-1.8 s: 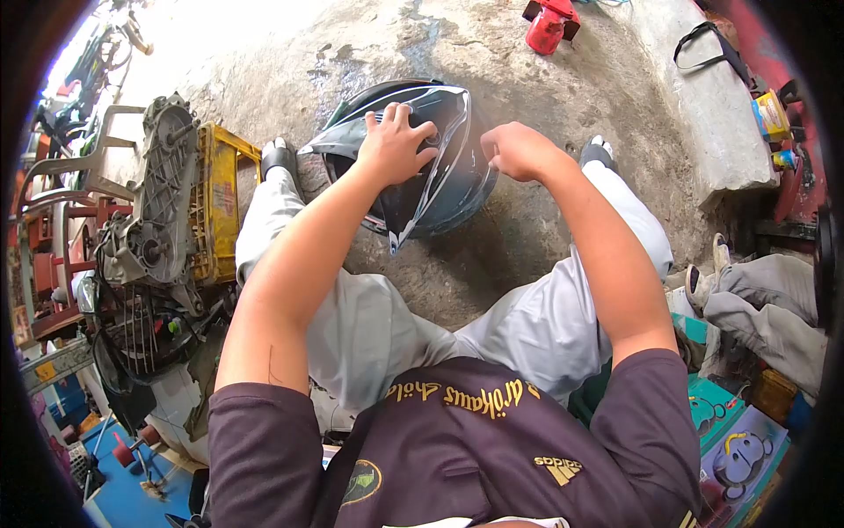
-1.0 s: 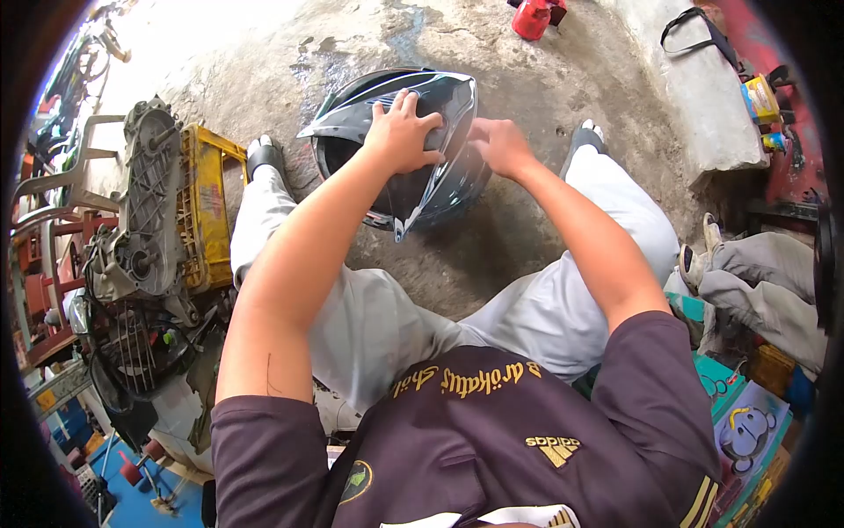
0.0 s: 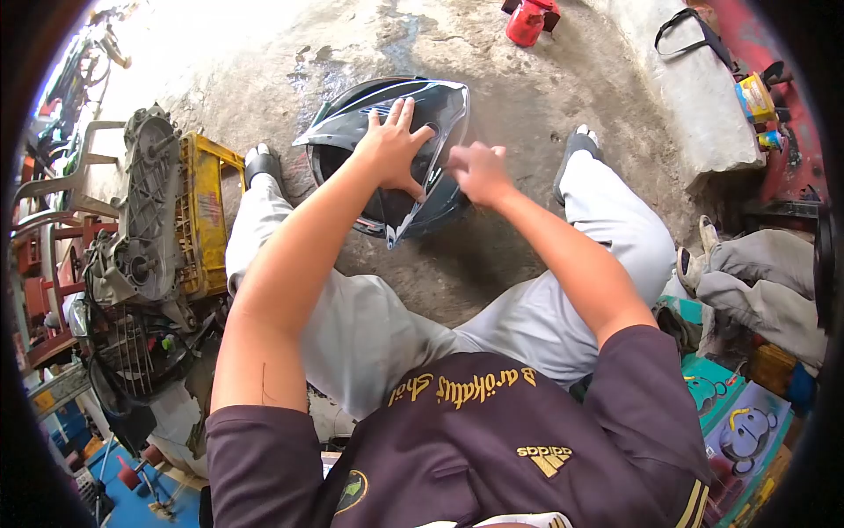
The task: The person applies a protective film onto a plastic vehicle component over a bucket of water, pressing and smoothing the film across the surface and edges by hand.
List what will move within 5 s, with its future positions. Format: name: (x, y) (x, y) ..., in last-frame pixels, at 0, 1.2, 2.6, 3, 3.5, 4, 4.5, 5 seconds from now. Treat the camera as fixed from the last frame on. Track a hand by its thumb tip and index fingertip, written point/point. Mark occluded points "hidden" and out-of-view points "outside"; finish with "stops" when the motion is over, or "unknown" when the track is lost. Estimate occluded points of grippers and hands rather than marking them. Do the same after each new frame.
right hand: (450, 167)/(451, 165) (452, 163)/(451, 160) (466, 143)/(467, 139) (466, 145)/(467, 142) (469, 140)/(469, 137) stops

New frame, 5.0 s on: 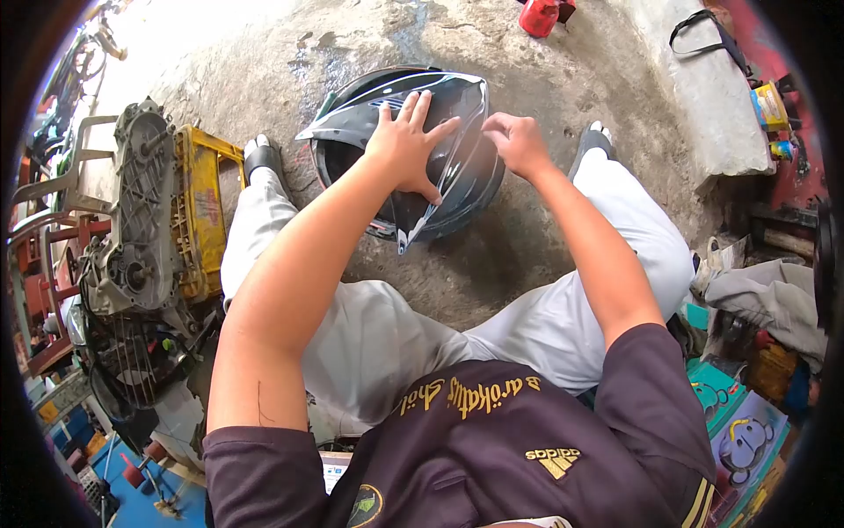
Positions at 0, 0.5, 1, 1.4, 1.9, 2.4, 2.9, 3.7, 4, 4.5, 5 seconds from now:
right hand: (484, 133)/(483, 129) (484, 135)/(483, 132) (485, 140)/(485, 138) (485, 143)/(485, 142) (483, 142)/(481, 140) (479, 149)/(477, 148) (475, 149)/(475, 147) (473, 167)/(470, 159) (467, 170)/(467, 164) (459, 184)/(463, 177) (451, 190)/(453, 183)

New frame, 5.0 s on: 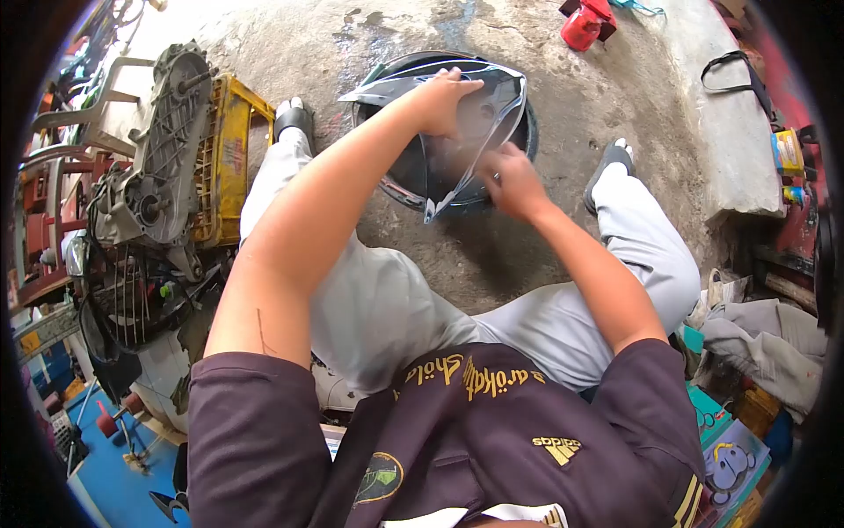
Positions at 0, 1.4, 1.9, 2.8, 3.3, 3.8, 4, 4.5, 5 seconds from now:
left hand: (453, 137)/(478, 79) (459, 138)/(452, 73) stops
right hand: (483, 171)/(486, 165) (469, 190)/(473, 189) (471, 190)/(476, 191) (482, 171)/(485, 170) (494, 177)/(497, 174) (472, 192)/(472, 190) stops

